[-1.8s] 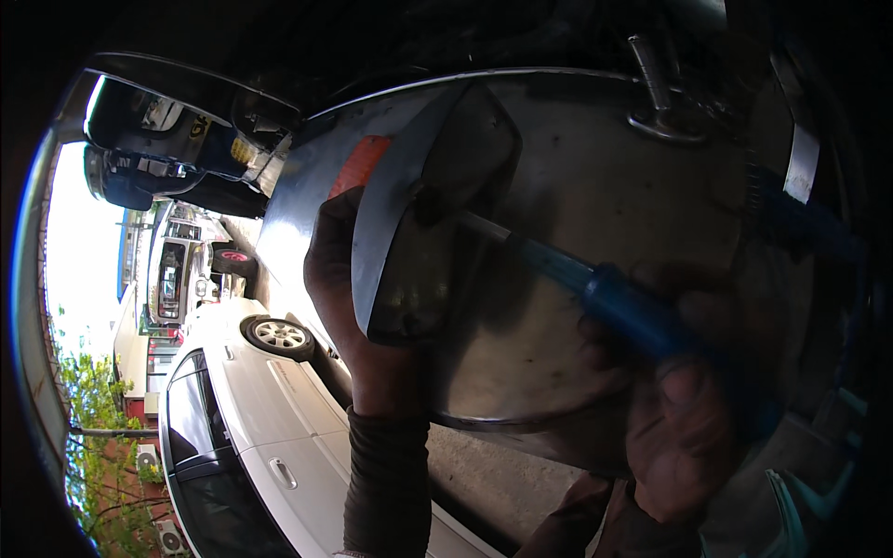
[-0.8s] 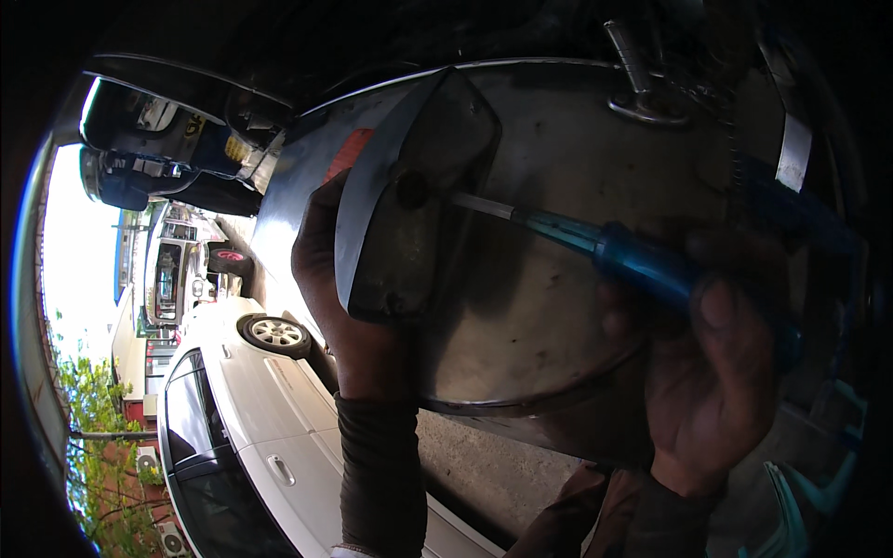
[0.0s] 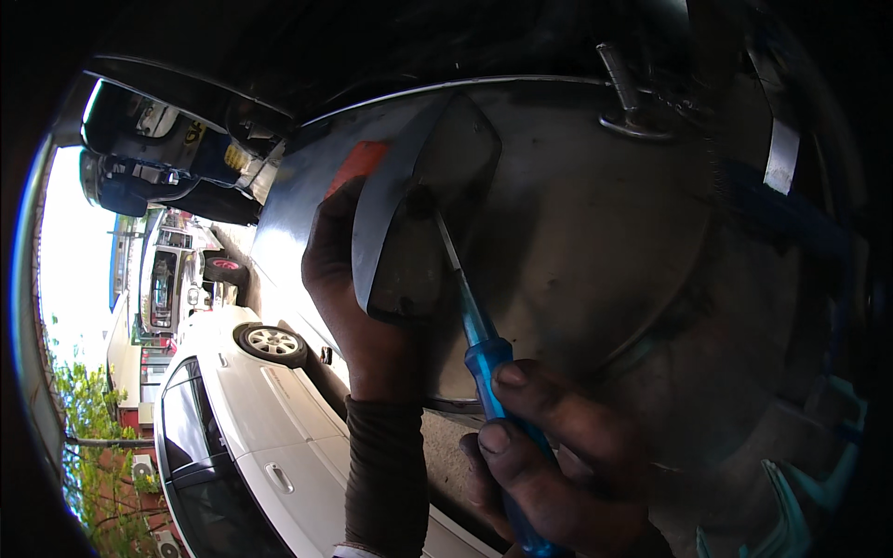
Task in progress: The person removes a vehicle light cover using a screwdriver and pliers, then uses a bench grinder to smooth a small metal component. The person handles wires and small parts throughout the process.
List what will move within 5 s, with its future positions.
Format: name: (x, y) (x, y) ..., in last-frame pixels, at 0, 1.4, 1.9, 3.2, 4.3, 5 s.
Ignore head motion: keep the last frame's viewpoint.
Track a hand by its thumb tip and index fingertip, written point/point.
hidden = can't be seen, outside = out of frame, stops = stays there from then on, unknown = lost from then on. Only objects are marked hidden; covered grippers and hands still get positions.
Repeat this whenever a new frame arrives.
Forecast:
blue-handled screwdriver: (491, 365) (523, 358) (545, 367) (518, 320) stops
left hand: (442, 229)/(384, 179) (432, 250)/(381, 203) (419, 243)/(370, 195) (452, 248)/(391, 199) (417, 228)/(382, 182) (408, 238)/(382, 209)
right hand: (480, 451)/(499, 421) (519, 446)/(550, 402) (535, 453)/(582, 416) (640, 247)/(630, 186) (602, 232)/(591, 211) (592, 257)/(590, 236)

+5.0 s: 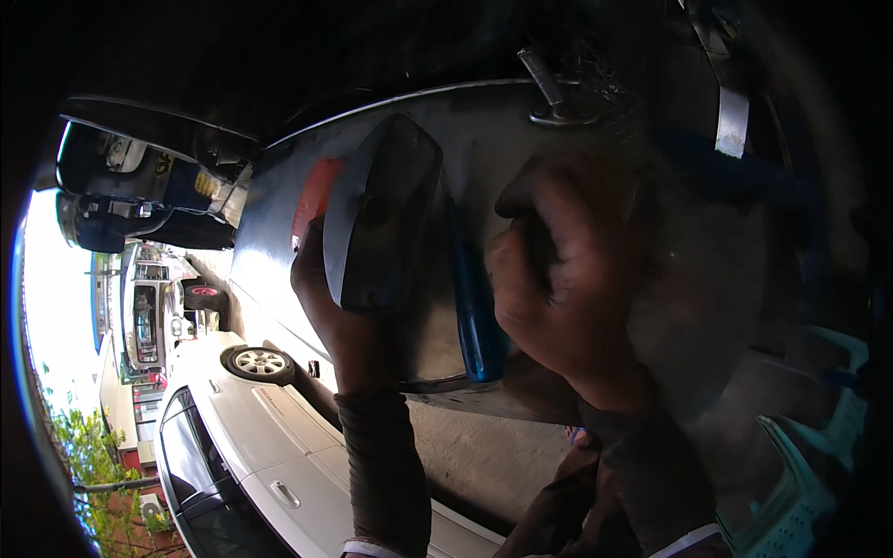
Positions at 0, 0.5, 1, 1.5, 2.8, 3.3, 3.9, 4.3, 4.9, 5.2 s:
left hand: (369, 238)/(345, 215) (355, 222)/(351, 200) (348, 384)/(318, 364) unknown
right hand: (525, 233)/(519, 215) (652, 491)/(662, 468) (766, 511)/(761, 510) unknown

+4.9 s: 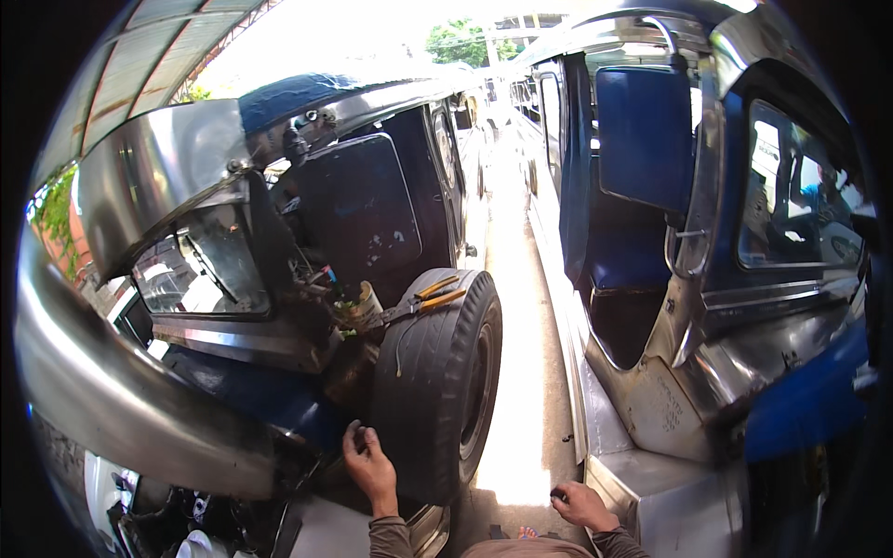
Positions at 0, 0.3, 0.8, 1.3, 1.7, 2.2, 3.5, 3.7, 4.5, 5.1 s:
yellow and grey needle-nose pliers: hidden hidden hidden hidden (364, 284) (364, 288) (514, 324) hidden hidden hidden
left hand: (371, 430)/(358, 422) (371, 405)/(360, 403) (366, 434)/(356, 453) (364, 440)/(363, 463) (401, 445)/(404, 470) (458, 442)/(461, 467) (450, 402)/(432, 425) (450, 399)/(435, 418) outside unknown
right hand: (552, 500)/(554, 496) (557, 371)/(557, 372) (479, 254)/(477, 259) (401, 289)/(398, 289) (368, 282)/(367, 275) (367, 284)/(367, 279) (517, 327)/(518, 327) (527, 338)/(529, 337) (464, 511)/(461, 509) outside

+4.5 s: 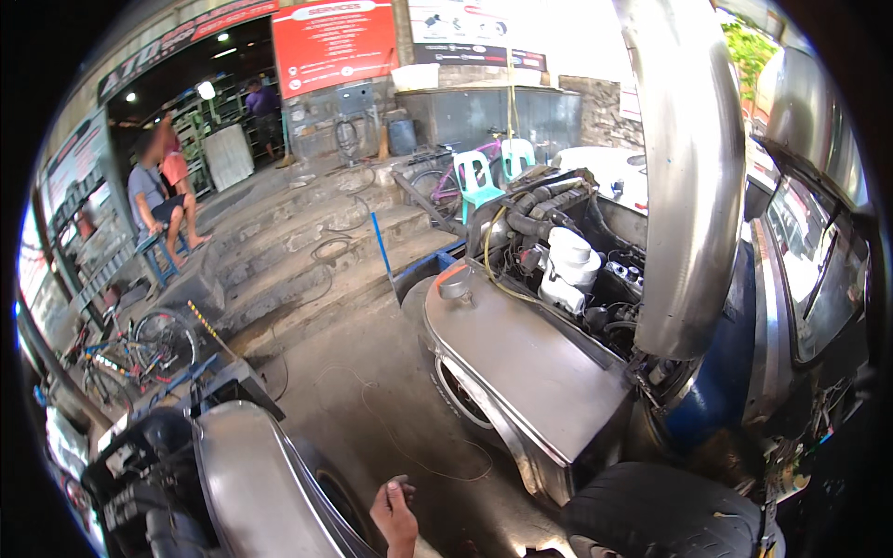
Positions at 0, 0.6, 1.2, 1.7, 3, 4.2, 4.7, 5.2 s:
yellow and grey needle-nose pliers: hidden hidden hidden hidden (466, 220) (591, 173) (605, 192) (605, 187)
left hand: (392, 483)/(406, 479) (315, 372)/(320, 381) (303, 349)/(303, 354) (347, 218)/(349, 222) (477, 182)/(479, 184) (606, 173)/(607, 177) (624, 179)/(625, 185) (628, 195)/(627, 200)
right hand: (545, 517)/(548, 517) (448, 425)/(456, 429) (348, 278)/(354, 283) (364, 239)/(370, 245) (463, 215)/(460, 224) (588, 174)/(586, 178) (599, 191)/(599, 194) (602, 188)/(601, 189)

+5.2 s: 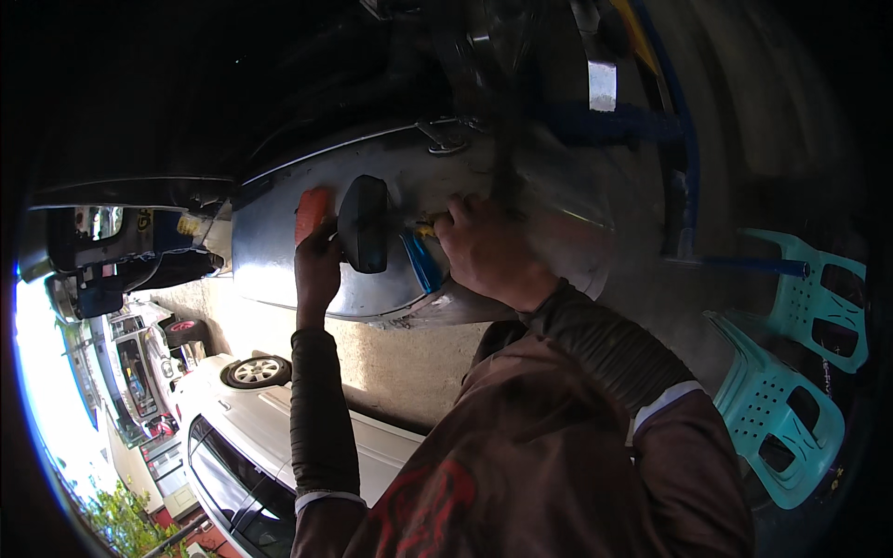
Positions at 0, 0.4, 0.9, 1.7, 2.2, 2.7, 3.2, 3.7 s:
yellow and grey needle-nose pliers: (423, 227) (416, 231) (412, 231) (402, 237) (405, 236) (412, 231) (418, 227) (421, 226)
left hand: (339, 237)/(341, 219) (334, 236)/(338, 231) (330, 242)/(334, 237) (330, 239)/(334, 236) (329, 237)/(329, 220) (372, 243)/(336, 215) stops
right hand: (448, 243)/(450, 228) (448, 249)/(442, 231) (440, 254)/(441, 238) (431, 269)/(433, 247) (436, 261)/(435, 239) (449, 254)/(443, 234) (452, 247)/(448, 230) (454, 237)/(451, 223)

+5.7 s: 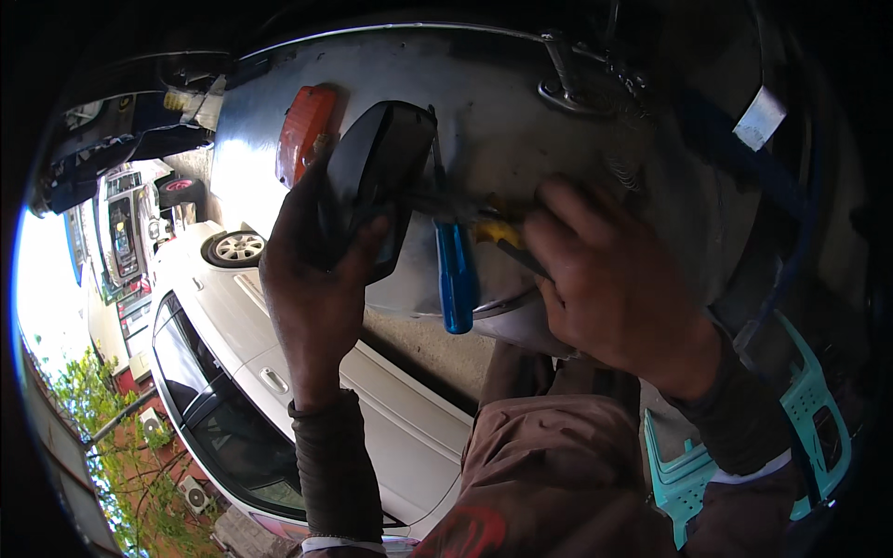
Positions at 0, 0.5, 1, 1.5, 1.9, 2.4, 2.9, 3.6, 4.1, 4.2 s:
yellow and grey needle-nose pliers: (491, 223) (506, 204) (500, 189) (509, 191) (511, 191) (507, 212) (508, 211) (574, 271) (553, 186) (540, 180)
metal reflector plate with holes: (398, 184) (387, 182) (384, 184) (385, 172) (391, 180) (407, 211) (411, 209) (409, 246) (457, 211) (458, 212)
left hand: (380, 225)/(318, 159) (359, 230)/(270, 214) (382, 243)/(358, 200) (414, 279)/(357, 200) (395, 258)/(391, 160) (401, 253)/(403, 219) (399, 239)/(400, 224) (399, 290)/(394, 270) (402, 241)/(356, 256) (408, 223)/(329, 216)
right hand: (546, 271)/(543, 233) (568, 256)/(551, 220) (575, 241)/(551, 208) (577, 238)/(560, 212) (580, 242)/(561, 209) (553, 239)/(551, 209) (535, 217)/(554, 216) (614, 299)/(618, 278) (563, 285)/(571, 221) (542, 271)/(556, 201)

